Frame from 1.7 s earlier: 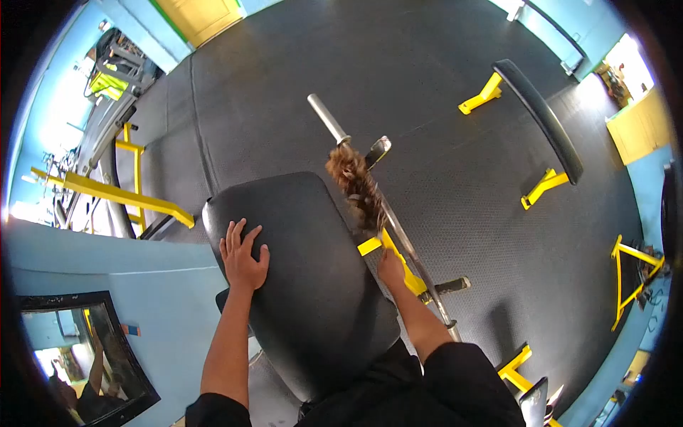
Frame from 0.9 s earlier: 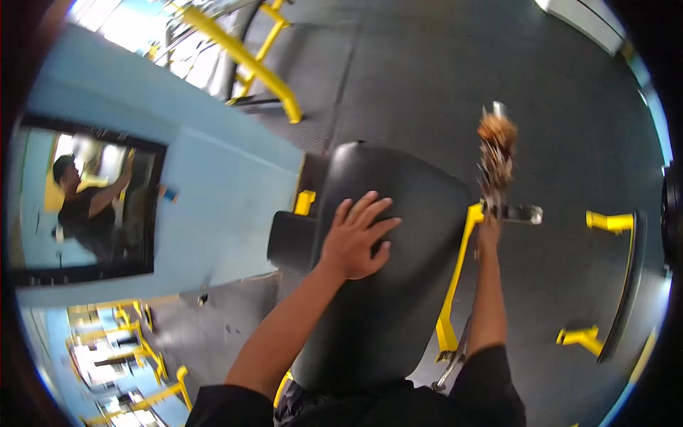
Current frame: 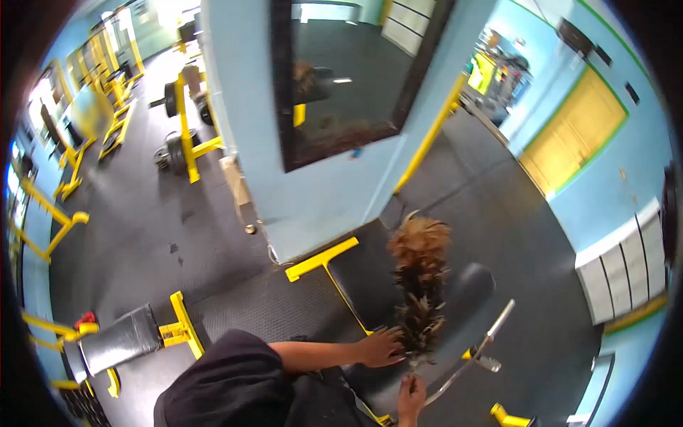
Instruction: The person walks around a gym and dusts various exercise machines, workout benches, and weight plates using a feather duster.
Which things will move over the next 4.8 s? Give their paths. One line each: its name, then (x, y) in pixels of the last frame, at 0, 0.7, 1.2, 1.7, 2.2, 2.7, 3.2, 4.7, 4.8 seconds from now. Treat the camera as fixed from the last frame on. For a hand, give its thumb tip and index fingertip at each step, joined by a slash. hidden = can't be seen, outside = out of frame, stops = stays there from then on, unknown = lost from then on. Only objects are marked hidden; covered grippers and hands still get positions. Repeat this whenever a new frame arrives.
brown feather duster: (420, 299) (242, 336) (169, 347) (154, 323) (132, 330) (123, 331) (83, 357) (61, 371) (64, 373)
left hand: (399, 361)/(407, 346) (215, 403)/(217, 408) outside (152, 425)/(152, 424) (120, 402)/(121, 401) (109, 405)/(110, 403) outside unknown
right hand: (407, 377)/(405, 382) (291, 358)/(294, 360) (204, 372)/(210, 374) (162, 361)/(167, 363) (146, 362)/(152, 364) (130, 368)/(134, 373) (96, 380)/(99, 380) (65, 378)/(66, 380) (69, 382)/(69, 384)

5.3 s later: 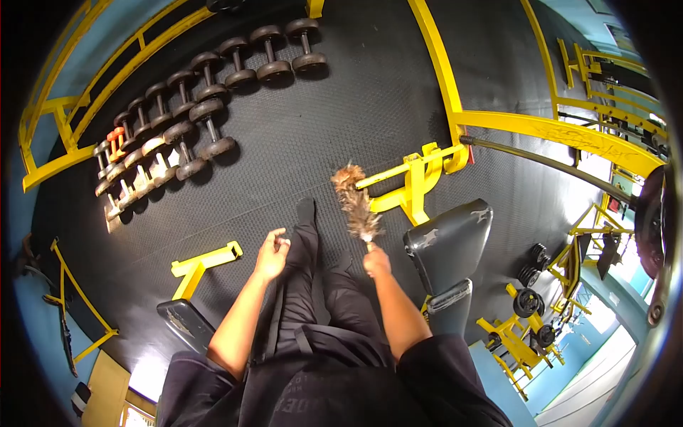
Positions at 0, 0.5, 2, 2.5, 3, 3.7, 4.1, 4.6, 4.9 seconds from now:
brown feather duster: (357, 208) (355, 224) hidden hidden (614, 244) hidden hidden hidden hidden
left hand: (287, 245)/(282, 234) (258, 263)/(253, 252) unknown
right hand: (368, 256)/(367, 249) (375, 262)/(370, 256) (609, 318)/(618, 312) (607, 306)/(614, 295) (569, 254)/(566, 246) outside unknown

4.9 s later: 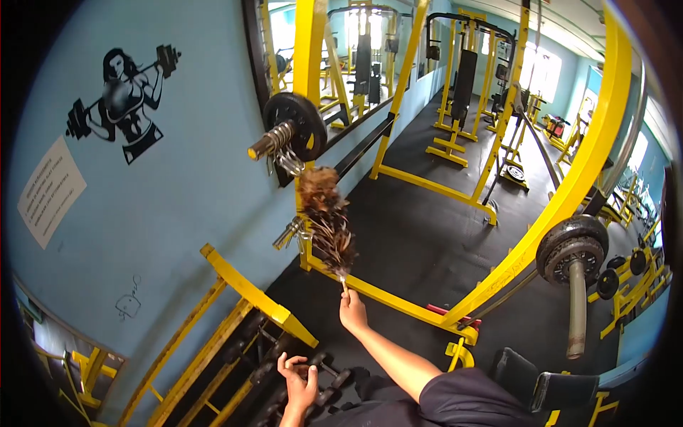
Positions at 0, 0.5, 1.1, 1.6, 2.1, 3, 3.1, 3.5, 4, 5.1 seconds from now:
brown feather duster: (329, 225) (307, 204) (344, 206) (354, 179) (381, 135) (450, 111) (460, 114) (482, 123) (505, 125) (542, 141)
left hand: (314, 370)/(285, 354) (356, 300)/(337, 284) (372, 222)/(355, 215) (357, 187)/(347, 183) (376, 143)/(371, 138) (427, 119)/(426, 116) (434, 119)/(433, 115) (454, 119)/(455, 117) (473, 108)/(474, 107) (529, 141)/(534, 143)
right hand: (345, 295)/(346, 294) (358, 248)/(355, 245) (388, 234)/(384, 231) (397, 184)/(395, 186) (404, 148)/(405, 153) (462, 125)/(463, 128) (466, 127)/(467, 130) (475, 129)/(476, 133) (489, 128)/(489, 131) (520, 136)/(520, 139)

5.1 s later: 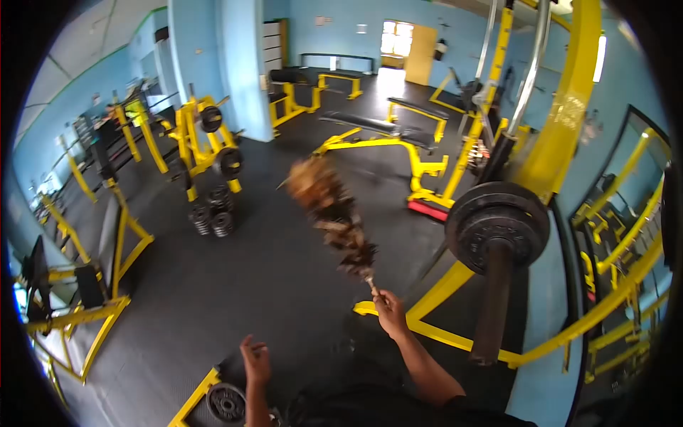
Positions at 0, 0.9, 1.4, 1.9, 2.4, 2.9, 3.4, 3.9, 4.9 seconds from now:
brown feather duster: (338, 221) (473, 142) (496, 123) (487, 129) (454, 163) (389, 267) (396, 394) (480, 269) (476, 312)
left hand: (261, 349)/(248, 335) (338, 202)/(338, 196) (358, 172)/(360, 171) (372, 143)/(375, 142) (393, 166)/(399, 167) (420, 199)/(437, 196) (435, 217)/(470, 205) (448, 219)/(474, 207) (451, 225)/(475, 214)
right hand: (373, 300)/(373, 295) (445, 183)/(450, 183) (461, 153)/(462, 153) (457, 153)/(463, 153) (428, 190)/(434, 193) (327, 275)/(320, 279) (334, 323)/(337, 319) (374, 270)/(370, 274) (400, 298)/(390, 292)

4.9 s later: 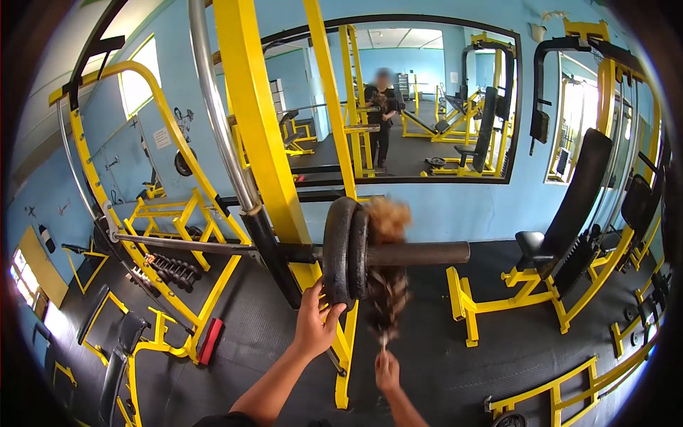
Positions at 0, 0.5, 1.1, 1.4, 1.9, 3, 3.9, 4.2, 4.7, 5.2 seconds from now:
brown feather duster: (387, 280) (403, 331) (348, 278) (355, 342) (359, 341) (501, 342) (534, 244) (534, 237) (518, 259) (500, 273)
left hand: (342, 306)/(323, 280) (342, 306)/(325, 278) (290, 314)/(306, 302) (292, 342)/(306, 328) (319, 349)/(322, 351) (478, 360)/(477, 347) (524, 268)/(519, 261) (540, 255)/(530, 250) (513, 254)/(518, 261) (491, 265)/(493, 272)
right hand: (386, 353)/(378, 365) (395, 401)/(388, 411) (322, 374)/(319, 381) (332, 412)/(328, 417) (358, 420)/(360, 422) (493, 403)/(488, 412) (549, 275)/(547, 279) (552, 264)/(550, 267) (548, 277)/(546, 278) (510, 290)/(509, 295)

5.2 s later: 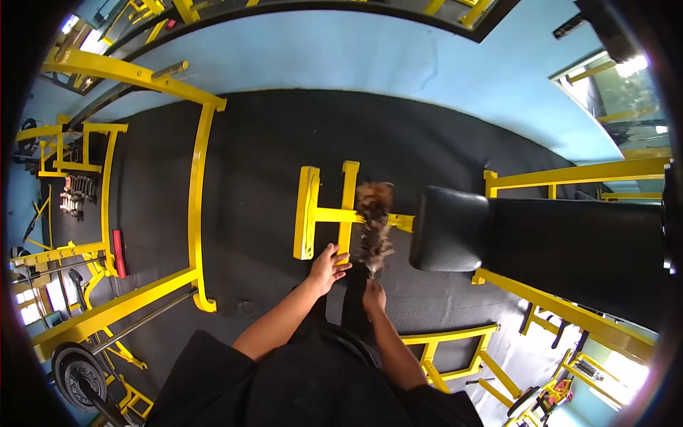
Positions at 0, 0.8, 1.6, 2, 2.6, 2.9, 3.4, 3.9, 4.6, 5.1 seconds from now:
brown feather duster: (375, 228) (331, 226) (325, 226) (425, 228) (443, 294) (521, 397) outside (558, 421) (506, 252) hidden
left hand: (331, 246)/(341, 248) (289, 266)/(294, 266) (274, 257)/(281, 258) (299, 245)/(303, 245) (373, 286)/(374, 281) (456, 376)/(458, 363) outside (544, 410)/(552, 392) (468, 233)/(472, 230) (482, 285)/(482, 283)
right hand: (368, 280)/(368, 281) (340, 272)/(339, 270) (357, 276)/(356, 273) (406, 317)/(411, 309) (414, 362)/(414, 358) outside outside outside (486, 330)/(492, 322) (571, 408)/(578, 405)

